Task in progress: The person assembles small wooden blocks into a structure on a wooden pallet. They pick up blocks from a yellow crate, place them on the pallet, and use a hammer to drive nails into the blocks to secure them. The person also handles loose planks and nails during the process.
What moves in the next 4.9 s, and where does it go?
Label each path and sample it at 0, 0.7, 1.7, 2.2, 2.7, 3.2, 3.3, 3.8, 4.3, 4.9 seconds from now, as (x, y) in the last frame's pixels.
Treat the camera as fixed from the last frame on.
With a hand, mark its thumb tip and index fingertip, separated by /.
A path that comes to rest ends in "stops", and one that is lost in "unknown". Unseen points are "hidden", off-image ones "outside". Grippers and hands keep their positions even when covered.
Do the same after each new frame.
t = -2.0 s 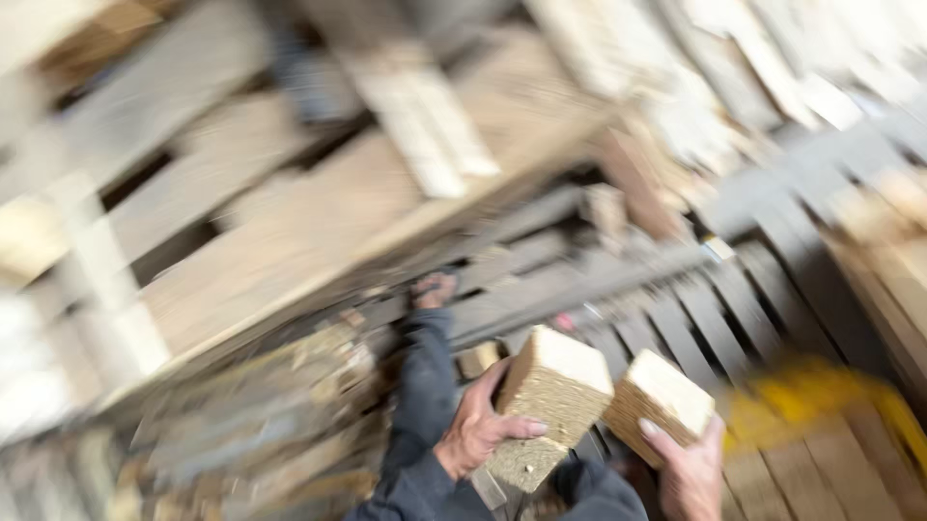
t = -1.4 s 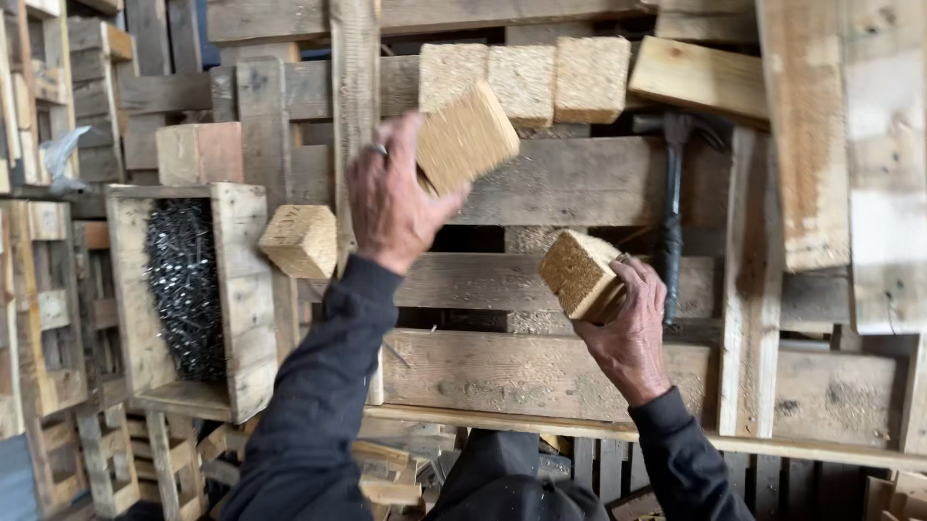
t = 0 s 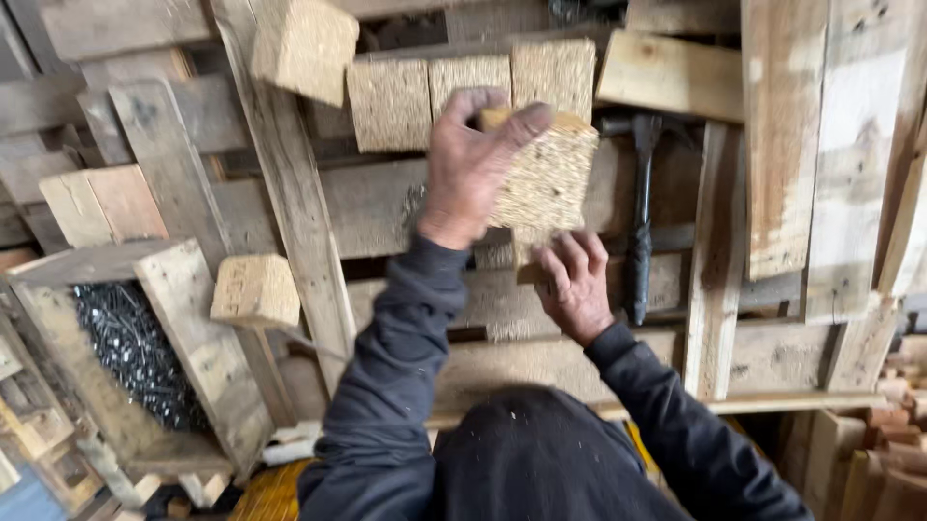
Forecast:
pressed-wood block: (307, 48) (300, 26) (455, 87) (455, 118) stops
pressed-wood block with nail marks: (543, 171) (562, 99) stops
pressed-wood block: (547, 246) (551, 239) (559, 213) (551, 237) (551, 237) (555, 226) (557, 227) (555, 217) (553, 213) (348, 98)
claw hammer: (642, 214) (642, 214) (642, 214) (642, 214) (657, 228) (691, 289) outside (719, 240) (643, 272) (621, 240)
left hand: (535, 121)/(512, 100) (354, 53)/(254, 3) (481, 143)/(441, 24) (531, 289)/(510, 183) (574, 248)/(475, 202) (558, 239)/(520, 156) (561, 241)/(514, 163) (567, 239)/(514, 160) (566, 229)/(511, 164) (378, 141)/(274, 35)
right hand: (544, 282)/(535, 248) (536, 270)/(531, 241) (555, 249)/(558, 211) (616, 291)/(647, 256) (642, 305)/(654, 293) (644, 369)/(657, 354) (817, 466)/(825, 432) (661, 332)/(654, 331) (631, 334)/(633, 342) (605, 291)/(613, 293)

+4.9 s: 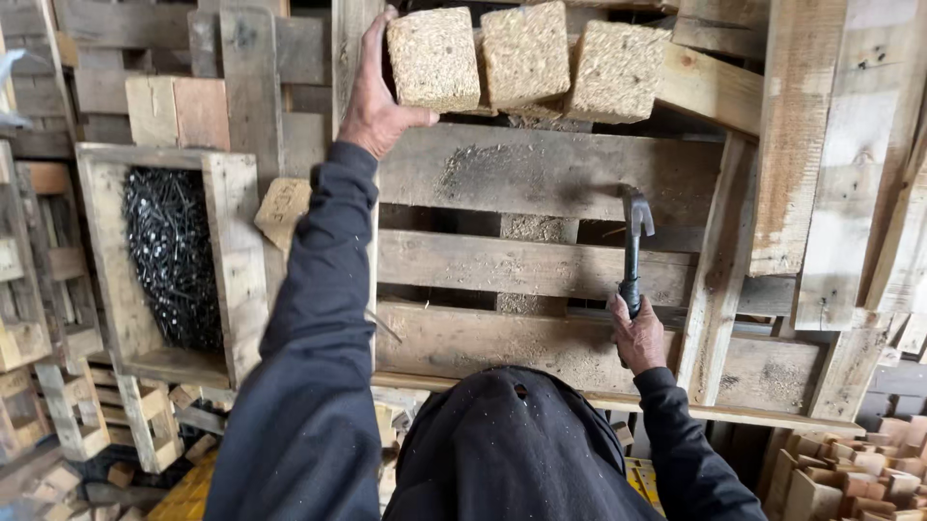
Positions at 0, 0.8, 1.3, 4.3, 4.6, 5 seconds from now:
pressed-wood block: (433, 61) (456, 60) (440, 73) stops
claw hammer: (633, 253) (613, 229) (676, 247) hidden hidden hidden
left hand: (445, 108)/outside (455, 113)/(386, 42) (507, 362)/(515, 309) outside outside outside
right hand: (612, 296)/(618, 304) (601, 286)/(627, 287) (658, 301)/(695, 295) unknown

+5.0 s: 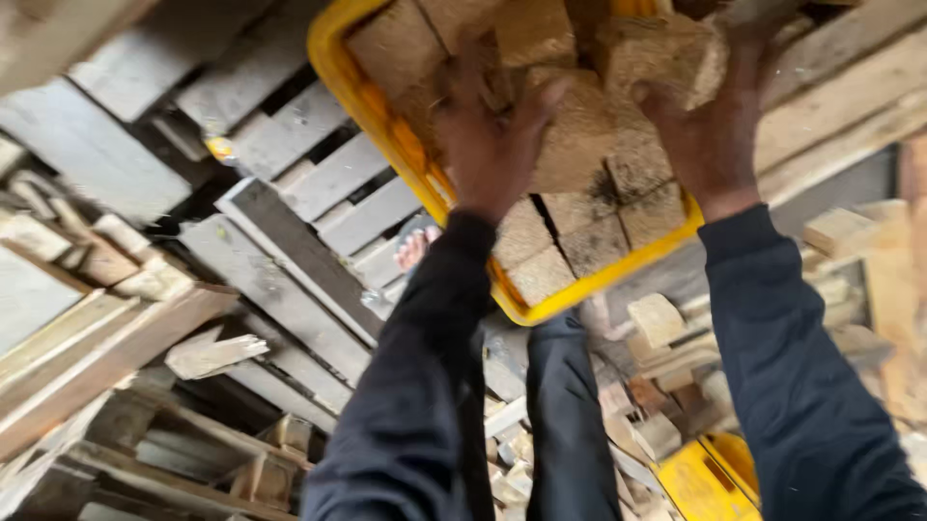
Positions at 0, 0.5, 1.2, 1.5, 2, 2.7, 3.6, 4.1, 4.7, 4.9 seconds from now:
pale pressed-wood block: hidden (541, 33) (471, 169) (382, 416) outside outside outside stops
yellowish pressed-wood block: (568, 130) (554, 185) (537, 251) (510, 412) outside outside outside stops
speckled pressed-wood block: (662, 65) (651, 109) (609, 226) (550, 395) outside outside outside outside outside outside
left hand: (568, 78)/(482, 12) (608, 19)/outside (487, 201)/(428, 173) (428, 444)/(355, 392) outside outside outside outside outside outside
right hand: (639, 67)/outside (601, 82)/(697, 18) (622, 225)/(624, 197) (593, 362)/(566, 294) outside outside outside outside outside outside

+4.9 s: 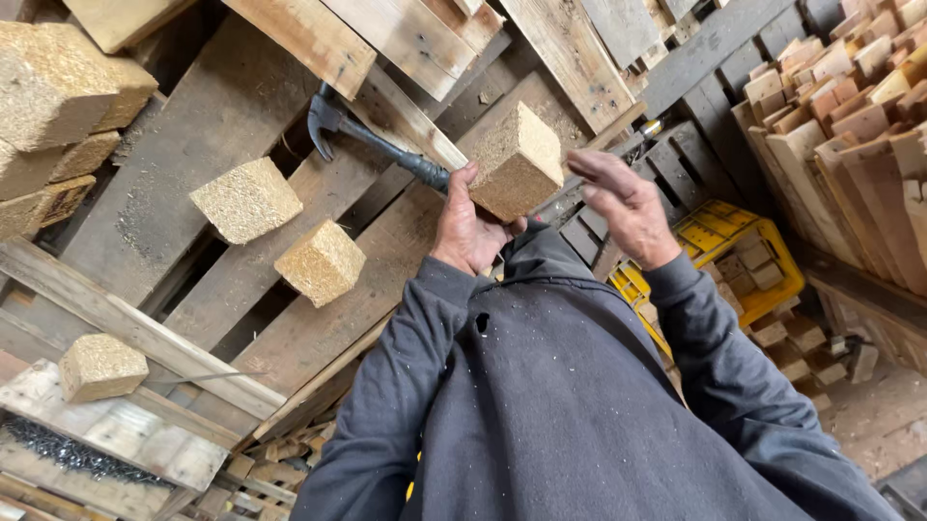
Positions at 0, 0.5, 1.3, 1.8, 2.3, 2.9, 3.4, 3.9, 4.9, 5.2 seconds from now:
pale pressed-wood block: (246, 200) (246, 200) (246, 200) (246, 200) (246, 200) (246, 200) (246, 200) (246, 200) (285, 253) (304, 265)
yellowish pressed-wood block: (320, 262) (320, 262) (320, 262) (312, 249) (329, 286) (324, 298) (394, 260) (447, 246) (441, 237) (441, 237)
speckled pressed-wood block: (516, 162) (553, 140) (534, 163) stops
left hand: (468, 165)/(501, 166) (535, 150)/(503, 124) (419, 241)/(389, 217) (326, 280)/(323, 250) (345, 287)/(321, 272) (311, 315)/(305, 278) (404, 267)/(371, 215) (449, 249)/(422, 195) (254, 258)/(283, 225) (314, 291)/(273, 215)
right hand: (586, 195)/(570, 157) (575, 167)/(593, 132) (518, 186)/(511, 175) (343, 270)/(338, 224) (371, 341)/(347, 328) (377, 334)/(362, 299) (408, 328)/(429, 280) (440, 299)/(448, 279) (340, 274)/(335, 250) (360, 307)/(357, 273)

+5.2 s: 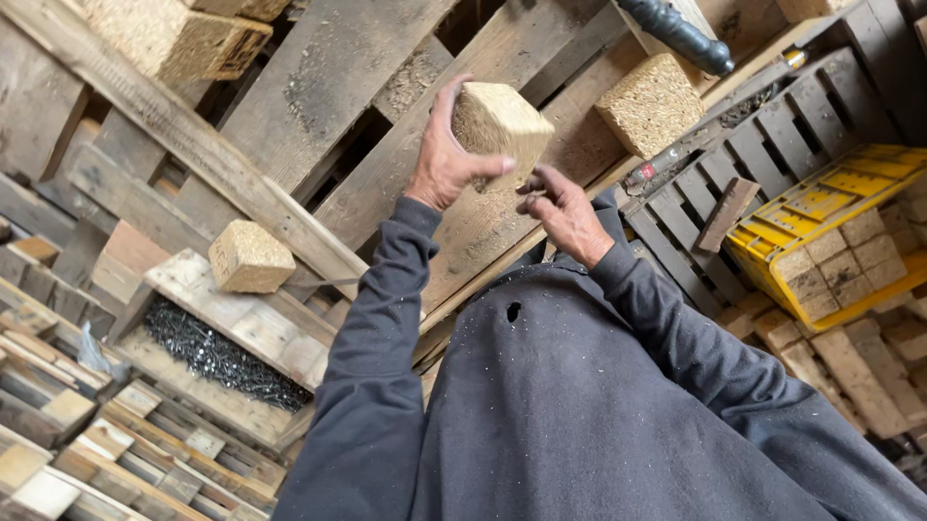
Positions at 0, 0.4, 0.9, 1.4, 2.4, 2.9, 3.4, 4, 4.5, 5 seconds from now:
pale pressed-wood block: (501, 130) (541, 174) (538, 202) (548, 184) (539, 191) (548, 191) (538, 209) (528, 156) (525, 155) (549, 187)
left hand: (510, 161)/(469, 71) (526, 213)/(560, 129) (524, 195)/(503, 191) (527, 178)/(511, 174) (533, 212)/(502, 173) (544, 159)/(550, 150) (488, 140)/(475, 104) (496, 153)/(497, 151) (497, 151)/(492, 142) (539, 202)/(512, 181)
right hand: (532, 203)/(528, 166) (560, 224)/(558, 187) (577, 192)/(580, 180) (596, 162)/(591, 179) (561, 153)/(553, 156) (546, 264)/(527, 228) (600, 215)/(591, 201) (557, 126)/(565, 134) (551, 120)/(561, 124) (595, 180)/(598, 173)

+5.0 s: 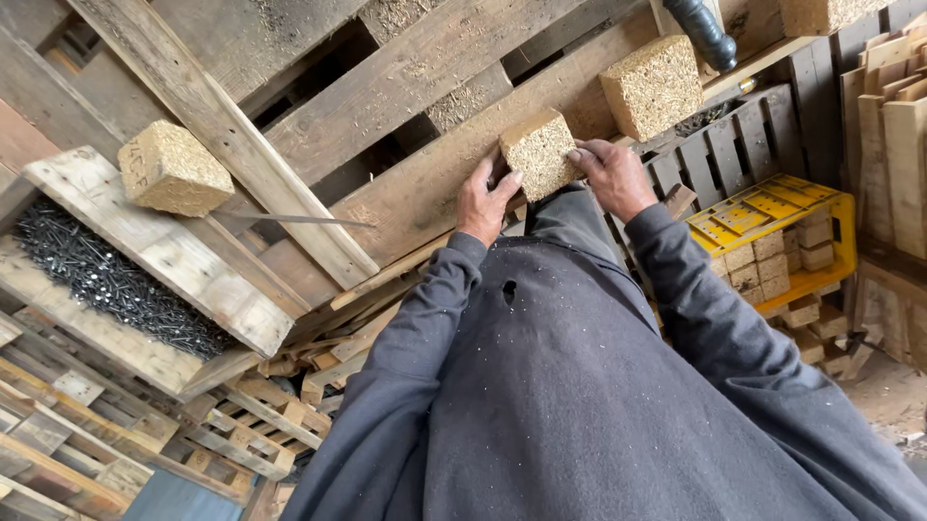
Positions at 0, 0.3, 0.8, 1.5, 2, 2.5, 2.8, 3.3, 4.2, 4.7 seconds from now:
pale pressed-wood block: (540, 153) (544, 159) (595, 76) stops
left hand: (520, 170)/(494, 144) (516, 174)/(494, 142) (610, 30)/outside outside outside outside outside outside outside outside
right hand: (576, 159)/(578, 153) (569, 157)/(571, 157) outside outside outside outside outside outside outside outside

